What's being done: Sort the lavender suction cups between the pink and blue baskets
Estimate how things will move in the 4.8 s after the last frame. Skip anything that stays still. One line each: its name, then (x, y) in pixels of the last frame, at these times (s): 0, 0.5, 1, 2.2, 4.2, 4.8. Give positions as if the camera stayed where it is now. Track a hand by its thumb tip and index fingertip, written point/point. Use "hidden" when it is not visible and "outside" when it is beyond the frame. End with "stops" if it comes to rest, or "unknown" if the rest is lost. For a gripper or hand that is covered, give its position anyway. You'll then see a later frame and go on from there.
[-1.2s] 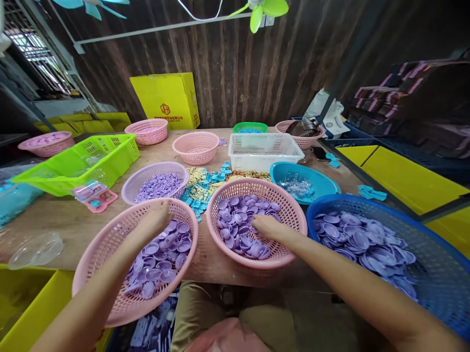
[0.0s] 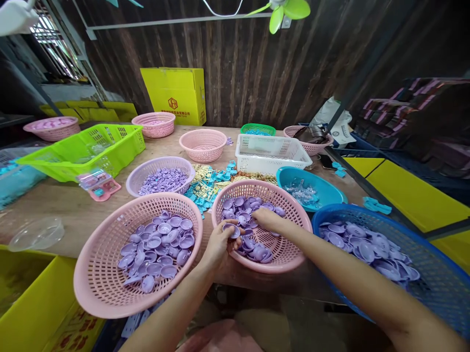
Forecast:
lavender suction cup: (234, 232) (249, 238) (248, 240) (242, 234) hidden hidden
left hand: (238, 226)/(236, 223) (255, 233)/(257, 236) (248, 236)/(251, 238) (242, 240)/(245, 241) (164, 171)/(164, 166) (252, 211)/(257, 214)
right hand: (257, 219)/(255, 223) (255, 229)/(252, 234) (256, 237)/(254, 241) (245, 236)/(240, 243) (262, 224)/(260, 225) (253, 217)/(254, 227)

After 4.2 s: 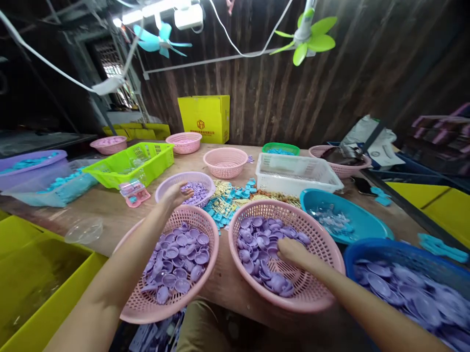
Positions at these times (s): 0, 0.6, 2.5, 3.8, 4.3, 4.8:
lavender suction cup: hidden hidden hidden hidden (301, 252) (356, 272)
left hand: (188, 185)/(187, 181) (270, 235)/(275, 238) (290, 260)/(296, 257) unknown
right hand: (282, 251)/(279, 252) (270, 241)/(272, 252) (321, 268)/(313, 265) (290, 266)/(290, 258) (305, 258)/(303, 258) (360, 278)/(359, 284)

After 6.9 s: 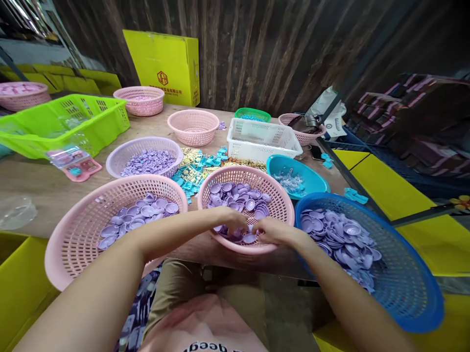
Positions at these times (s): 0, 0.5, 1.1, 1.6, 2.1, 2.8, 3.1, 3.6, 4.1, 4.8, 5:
lavender suction cup: hidden (251, 236) (252, 229) (272, 216) (296, 223) (330, 223) hidden hidden hidden hidden hidden
lavender suction cup: hidden hidden hidden hidden (238, 238) (238, 238) (238, 238) (238, 238) (238, 238) (245, 239) (256, 230)
left hand: (259, 225)/(258, 224) (239, 220)/(245, 224) (232, 209)/(241, 214) (239, 219)/(242, 222) (258, 209)/(262, 208) (246, 208)/(253, 211) (237, 214)/(239, 217) (243, 204)/(245, 205) (246, 206)/(244, 208) (242, 219)/(239, 221) (240, 222)/(239, 224)
right hand: (263, 236)/(253, 236) (258, 231)/(253, 230) (257, 228)/(250, 226) (274, 217)/(267, 215) (291, 221)/(283, 221) (326, 222)/(324, 217) (298, 234)/(300, 233) (273, 213)/(269, 210) (244, 230)/(236, 229) (253, 236)/(250, 243) (264, 229)/(266, 235)

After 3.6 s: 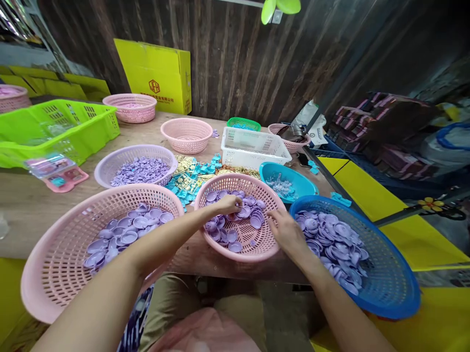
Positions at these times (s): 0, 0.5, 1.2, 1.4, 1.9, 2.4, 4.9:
lavender suction cup: (235, 246) (235, 246) (242, 247) (253, 236) (300, 232) (344, 239) hidden
left hand: (239, 210)/(241, 212) (243, 212)/(240, 215) (239, 226)/(235, 228) (237, 229)/(235, 232) (274, 220)/(269, 224) (290, 210)/(293, 207) unknown
right hand: (269, 219)/(265, 216) (241, 237)/(233, 237) (250, 243)/(247, 250) (261, 235)/(264, 242) (300, 223)/(304, 237) (341, 231)/(341, 237) (260, 226)/(252, 228)

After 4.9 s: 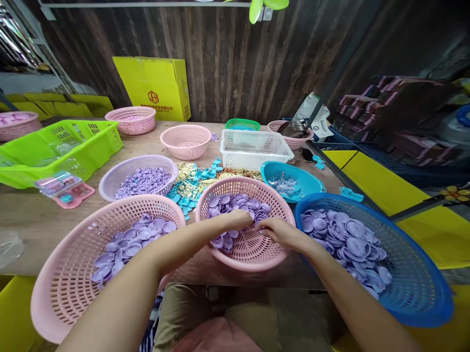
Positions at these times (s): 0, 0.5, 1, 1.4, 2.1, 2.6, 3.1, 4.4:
lavender suction cup: (258, 226) (273, 211) (276, 218) (274, 220) (274, 221) (269, 221) (252, 230) hidden
right hand: (265, 231)/(257, 233) (282, 210)/(280, 211) (286, 217)/(283, 222) (282, 219)/(281, 225) (282, 220)/(280, 226) (276, 222)/(274, 229) (255, 230)/(255, 239) (241, 213)/(237, 212)

